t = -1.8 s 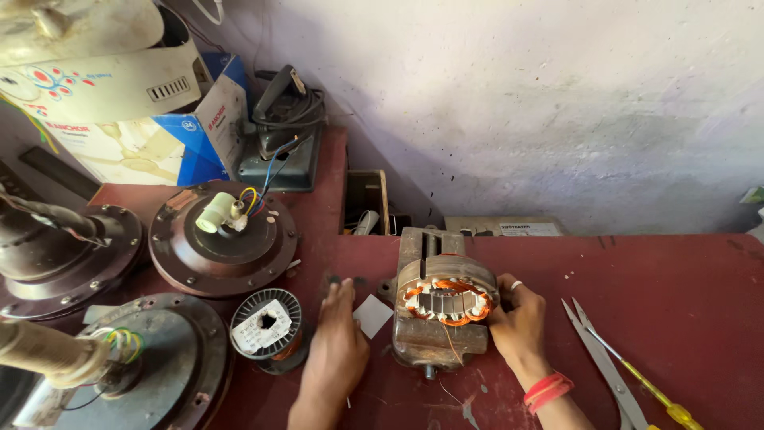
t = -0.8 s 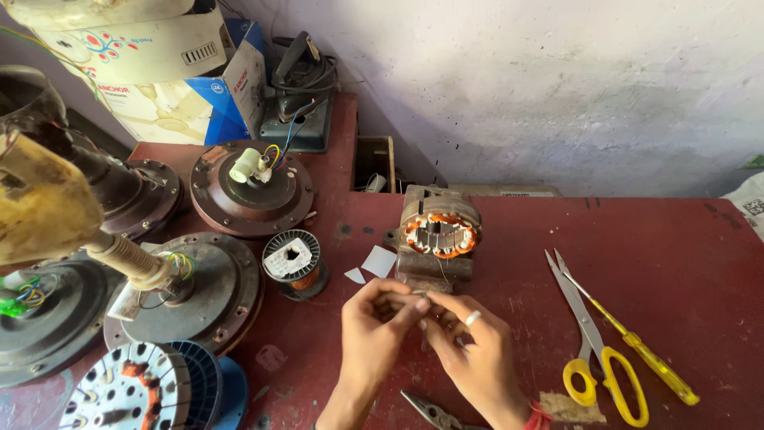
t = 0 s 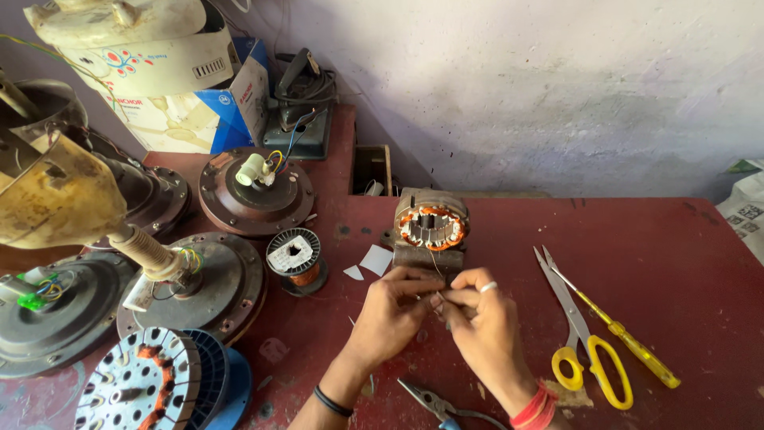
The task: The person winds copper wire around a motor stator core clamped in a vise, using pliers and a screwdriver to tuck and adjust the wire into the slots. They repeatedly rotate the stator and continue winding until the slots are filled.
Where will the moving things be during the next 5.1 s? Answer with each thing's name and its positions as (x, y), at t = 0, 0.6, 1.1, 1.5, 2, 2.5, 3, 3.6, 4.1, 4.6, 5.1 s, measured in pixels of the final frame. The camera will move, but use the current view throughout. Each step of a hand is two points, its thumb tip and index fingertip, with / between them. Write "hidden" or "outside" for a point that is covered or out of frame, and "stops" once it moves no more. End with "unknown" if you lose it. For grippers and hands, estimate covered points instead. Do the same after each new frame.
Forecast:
small white insulation paper strip: (439, 293) (429, 282) (427, 281) (428, 279) (431, 289) (434, 273) (446, 242) stops
left hand: (436, 299)/(442, 286) (426, 284)/(431, 279) (424, 278)/(430, 278) (426, 278)/(428, 283) (426, 286)/(426, 284) (431, 276)/(433, 265) (446, 245)/(438, 244) (442, 244)/(442, 243) stops
right hand: (442, 300)/(451, 288) (431, 290)/(427, 282) (432, 288)/(428, 284) (434, 289)/(431, 286) (437, 293)/(434, 288) (470, 258)/(467, 251) (467, 233)/(466, 211) (466, 232)/(466, 211) (457, 242)/(464, 212) stops

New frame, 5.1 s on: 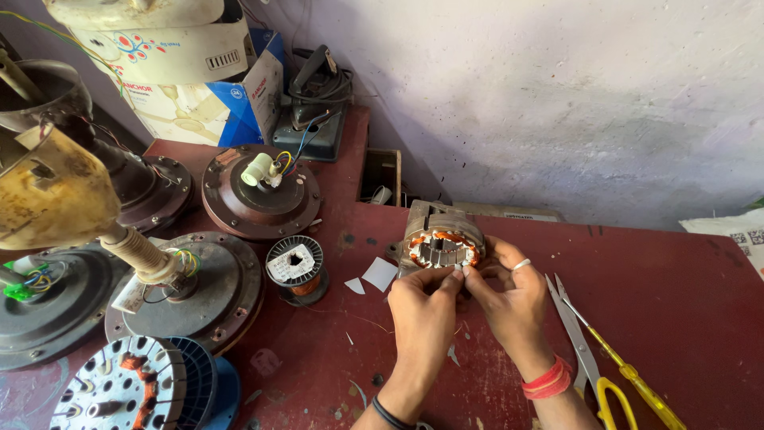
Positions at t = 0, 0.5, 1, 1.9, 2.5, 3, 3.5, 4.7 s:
left hand: (454, 272)/(459, 270) (453, 267)/(457, 272) (453, 270)/(458, 276) (450, 265)/(451, 265) (443, 276)/(449, 267) (384, 286)/(392, 279) (367, 300)/(370, 291) (367, 300)/(369, 290)
right hand: (471, 269)/(478, 239) (470, 270)/(478, 239) (468, 288)/(479, 238) (464, 278)/(480, 232) (462, 276)/(482, 232) (461, 269)/(480, 233) (455, 271)/(469, 234) (458, 282)/(469, 238)

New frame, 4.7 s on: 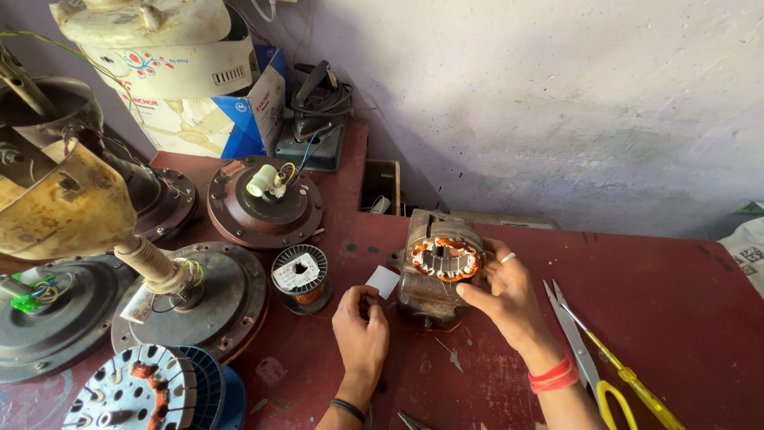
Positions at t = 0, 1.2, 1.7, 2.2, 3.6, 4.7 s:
motor stator with copper windings: (445, 252) (452, 259) (448, 254) (448, 255) (445, 265) (446, 269)
thin copper wire strand: (442, 343) (442, 343) (442, 343) (442, 343) (442, 343) (454, 328)
left hand: (371, 306)/(373, 296) (390, 302)/(385, 295) (389, 305)/(386, 293) (428, 243)/(435, 215) (407, 279)/(410, 259) (458, 346)/(452, 345)
right hand: (459, 286)/(469, 244) (457, 286)/(469, 256) (452, 282)/(465, 249) (448, 313)/(474, 265) (455, 316)/(464, 291) (460, 381)/(457, 363)

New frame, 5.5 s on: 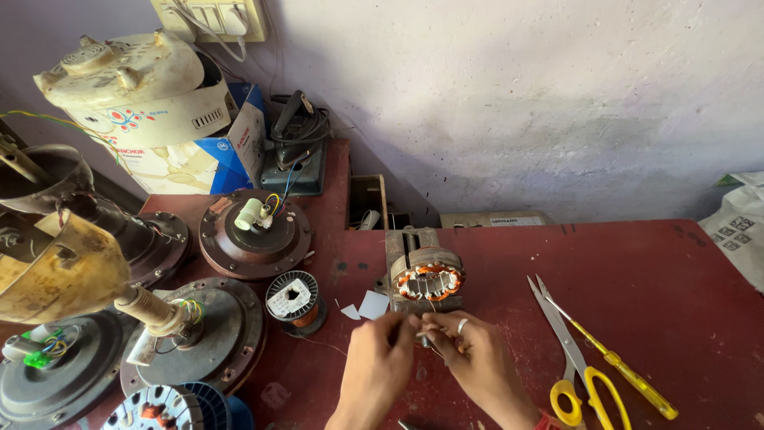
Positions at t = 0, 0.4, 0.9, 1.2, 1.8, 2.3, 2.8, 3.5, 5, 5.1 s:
yellow screwdriver: (611, 357) (611, 357) (611, 357) (611, 357) (611, 357) (611, 357) (595, 345) (583, 337) (458, 352) (488, 360)
thin copper wire strand: (431, 313) (432, 310) (431, 316) (430, 316) (419, 338) stops
left hand: (408, 325)/(411, 338) (409, 311)/(419, 326) (426, 343)/(423, 342) (408, 335)/(411, 330) (415, 302)/(403, 271) (413, 300)/(405, 279) (413, 299)/(415, 277) (413, 299)/(414, 274) stops
right hand: (433, 335)/(425, 311) (441, 312)/(441, 305) (435, 317)/(438, 304) (442, 334)/(440, 316) (448, 407)/(449, 390) (485, 353)/(488, 339) (581, 356)/(594, 335) (589, 352)/(591, 343) (468, 371)/(465, 336) (492, 371)/(492, 339)

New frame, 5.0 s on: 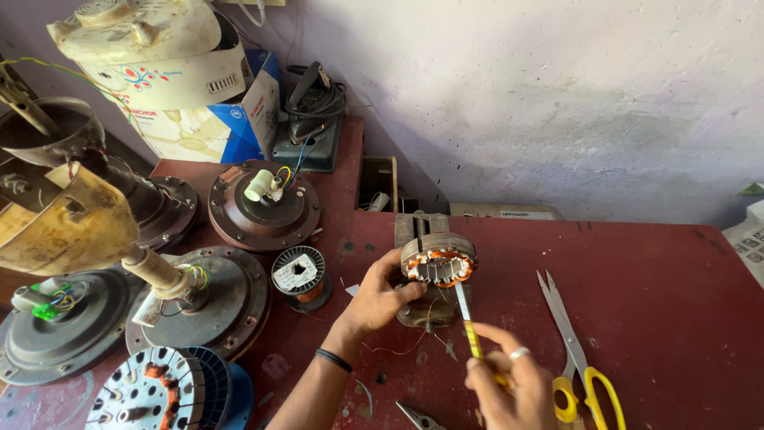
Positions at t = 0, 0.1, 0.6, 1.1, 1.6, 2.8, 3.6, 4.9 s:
blue-handled needle-nose pliers: (424, 419) (424, 419) (424, 419) outside (472, 385) (454, 361) (448, 420) (432, 412)
yellow screwdriver: (475, 345) (503, 356) (498, 410) stops
right hand: (476, 364)/(474, 329) (498, 366)/(501, 334) (535, 388)/(542, 377) outside (476, 402)/(455, 354) (462, 369)/(442, 341) outside/(444, 394) (425, 306)/(432, 266)

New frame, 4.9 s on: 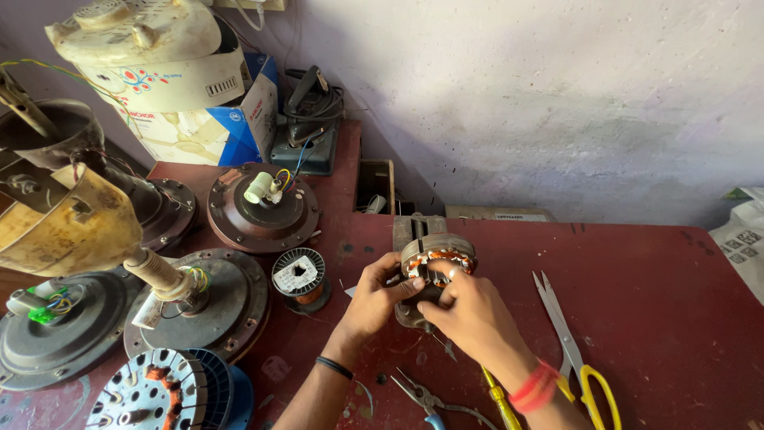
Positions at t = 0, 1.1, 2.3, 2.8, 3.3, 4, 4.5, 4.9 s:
blue-handled needle-nose pliers: (434, 410) (462, 342) (447, 337) (436, 396) (419, 405) stops
left hand: (422, 282)/(424, 266) (422, 282)/(424, 262) (421, 282)/(422, 266) (421, 280)/(424, 262) (394, 302)/(386, 268) (385, 337)/(382, 325) stops
right hand: (426, 305)/(433, 265) (456, 355)/(440, 333) (441, 348)/(437, 336) (436, 413)/(437, 370) (445, 386)/(450, 358) (428, 288)/(431, 277) (426, 284)/(431, 289) (425, 280)/(432, 292)

